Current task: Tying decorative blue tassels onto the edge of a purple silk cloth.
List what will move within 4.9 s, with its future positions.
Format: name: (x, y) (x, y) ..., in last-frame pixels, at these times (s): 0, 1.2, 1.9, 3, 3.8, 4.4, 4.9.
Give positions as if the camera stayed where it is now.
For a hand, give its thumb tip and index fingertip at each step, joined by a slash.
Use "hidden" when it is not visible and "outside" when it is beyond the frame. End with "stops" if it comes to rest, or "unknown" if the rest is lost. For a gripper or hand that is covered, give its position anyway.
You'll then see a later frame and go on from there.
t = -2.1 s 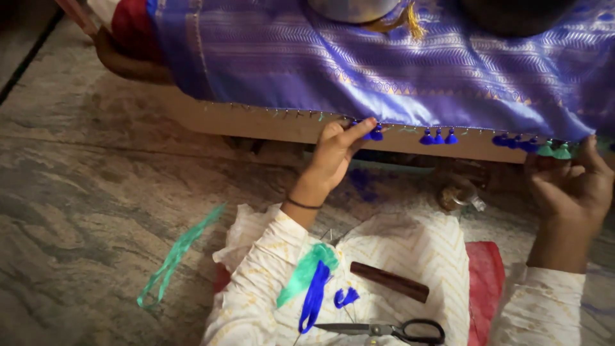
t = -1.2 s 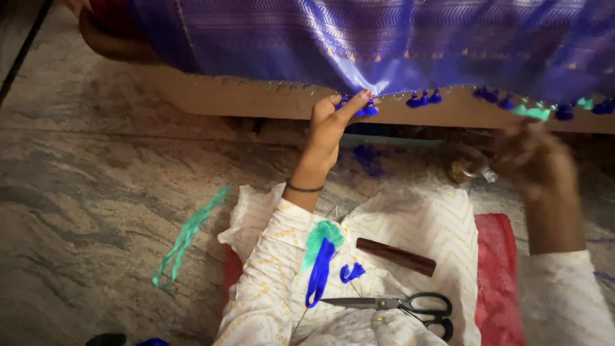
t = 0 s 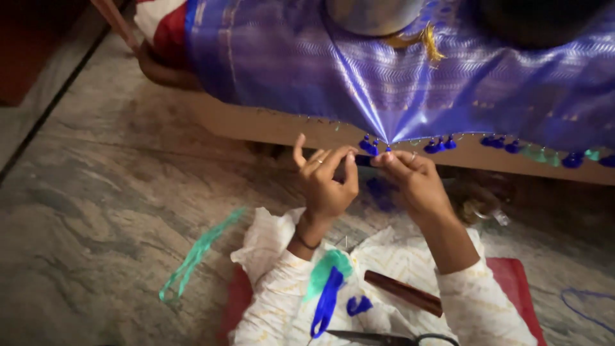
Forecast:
large black-handled scissors: (394, 340) (394, 340) outside (435, 308) (446, 179) (456, 178) (453, 177)
blue silk tassel: (373, 161) hidden hidden (379, 118) (372, 122) stops
left hand: (351, 153)/(355, 149) (390, 165)/(406, 157) (396, 148)/(406, 149) (379, 122)/(385, 118) (371, 127)/(377, 122) stops
right hand: (390, 156)/(380, 158) (403, 172)/(395, 180) (414, 342)/(412, 342) (455, 322)/(448, 311) (448, 229)/(470, 222) (452, 232)/(469, 216) (457, 225)/(474, 212)

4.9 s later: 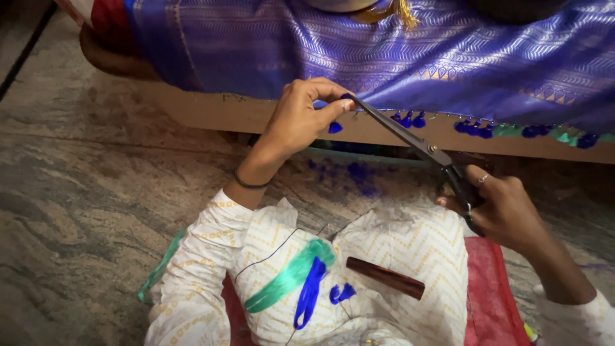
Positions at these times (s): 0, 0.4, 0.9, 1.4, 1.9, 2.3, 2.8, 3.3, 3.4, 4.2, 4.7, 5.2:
large black-handled scissors: (436, 154) (437, 150) (445, 150) (447, 138) (446, 145) (439, 147) (439, 149) (451, 146) (447, 148) (407, 282) (379, 321) (376, 326)
blue silk tassel: (347, 98) (347, 100) (346, 102) (346, 104) (347, 105) (347, 103) (345, 102) (347, 102) (348, 102) (349, 115) (354, 125) (352, 119)
left hand: (350, 102)/(354, 100) (348, 103)/(354, 98) (348, 107)/(353, 103) (348, 110)/(352, 108) (347, 110)/(352, 108) (348, 110)/(353, 104) (349, 109)/(353, 105) (350, 107)/(355, 107) (351, 108)/(356, 106) (315, 113)/(327, 104) (342, 119)/(350, 114) (336, 119)/(333, 104)
right hand: (441, 204)/(459, 190) (436, 205)/(459, 185) (450, 205)/(470, 184) (492, 183)/(486, 160) (459, 198)/(469, 177) (457, 194)/(462, 170) (445, 201)/(461, 180) (451, 205)/(473, 177) (449, 206)/(468, 178) (426, 316)/(427, 297) outside/(410, 329) (426, 344)/(409, 330)

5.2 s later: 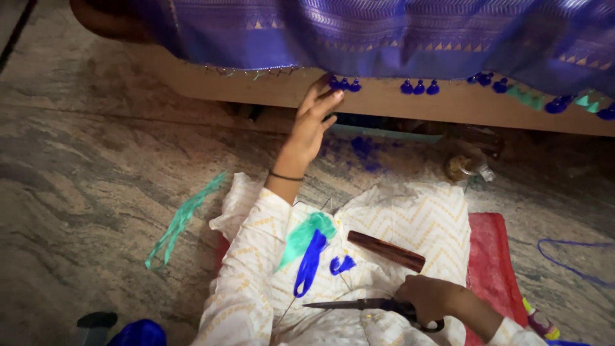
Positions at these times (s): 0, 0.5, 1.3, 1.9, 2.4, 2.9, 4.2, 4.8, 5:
blue silk tassel: (355, 86) (355, 86) (353, 108) (349, 111) (348, 112) hidden hidden hidden hidden
left hand: (337, 94)/(334, 78) (337, 98)/(341, 95) (333, 99)/(334, 93) (351, 108)/(360, 109) (351, 117)/(361, 116) (368, 103)/(374, 99) (362, 127)/(353, 116) (363, 117)/(360, 118) (363, 122)/(358, 120)
right hand: (421, 322)/(405, 309) (380, 179)/(380, 158) (357, 114)/(367, 98) (393, 141)/(394, 135) (359, 101)/(353, 112) (359, 115)/(351, 119) (368, 119)/(363, 127) (363, 201)/(371, 203) (394, 299)/(396, 297)

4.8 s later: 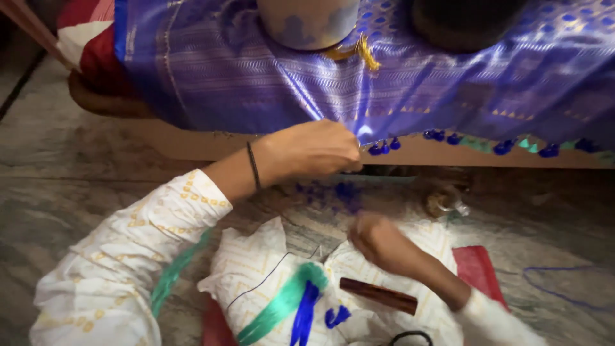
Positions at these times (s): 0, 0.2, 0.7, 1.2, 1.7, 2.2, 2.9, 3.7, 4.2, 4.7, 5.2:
large black-handled scissors: (396, 342) (394, 343) (388, 344) (406, 186) (397, 187) (398, 187) (401, 188) (407, 189) (394, 183) (406, 186) (399, 177)
blue silk tassel: hidden hidden (358, 159) (340, 122) (333, 126) (332, 128) (326, 128) (325, 130) stops
left hand: (343, 164)/(340, 165) (344, 169)/(340, 167) (349, 161)/(362, 152) (338, 127)/(346, 124) (332, 131)/(341, 130) (331, 132)/(339, 129) (326, 132)/(334, 130) (324, 134)/(330, 132) stops
right hand: (352, 240)/(359, 241) (394, 338)/(396, 336) (406, 342)/(403, 338) (397, 241)/(415, 203) (397, 239)/(423, 230) (399, 236)/(425, 234) (403, 244)/(425, 233) (405, 240)/(428, 229) (398, 237)/(423, 224) (407, 235)/(430, 225) (406, 228)/(428, 210)

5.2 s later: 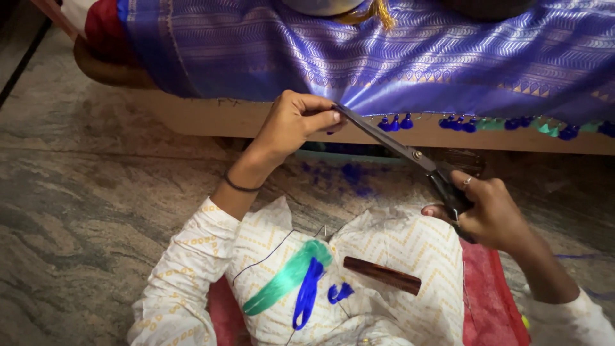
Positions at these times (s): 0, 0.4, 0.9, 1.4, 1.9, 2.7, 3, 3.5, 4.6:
large black-handled scissors: (419, 159) (431, 159) (420, 155) (429, 155) (423, 151) (426, 150) (428, 148) (426, 147) (424, 153)
right hand: (423, 214)/(447, 197) (434, 213)/(448, 188) (427, 210)/(449, 193) (438, 207)/(451, 186) (429, 206)/(453, 188) (434, 208)/(456, 189) (443, 198)/(458, 181) (436, 201)/(463, 186) (425, 208)/(445, 190)

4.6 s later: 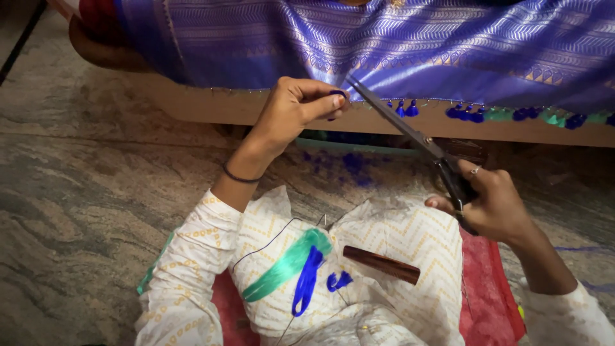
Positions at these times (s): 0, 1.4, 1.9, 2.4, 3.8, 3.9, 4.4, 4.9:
large black-handled scissors: (429, 146) (420, 148) (422, 151) (426, 149) (438, 157) (438, 166) (373, 317) (358, 318)
blue silk tassel: (338, 94) (335, 94) (335, 93) (336, 94) (349, 126) (328, 104) (339, 107) (335, 114)
left hand: (338, 99)/(345, 96) (337, 100)/(346, 97) (336, 98)/(345, 95) (339, 100)/(346, 98) (342, 134)/(349, 122) (334, 163)/(345, 146) (331, 100)/(335, 93) (339, 110)/(335, 111)
right hand: (428, 202)/(449, 184) (422, 203)/(445, 188) (424, 208)/(442, 179) (427, 200)/(450, 184) (450, 205)/(459, 187) (446, 221)/(457, 203) (413, 334)/(400, 316) (405, 330)/(385, 320)

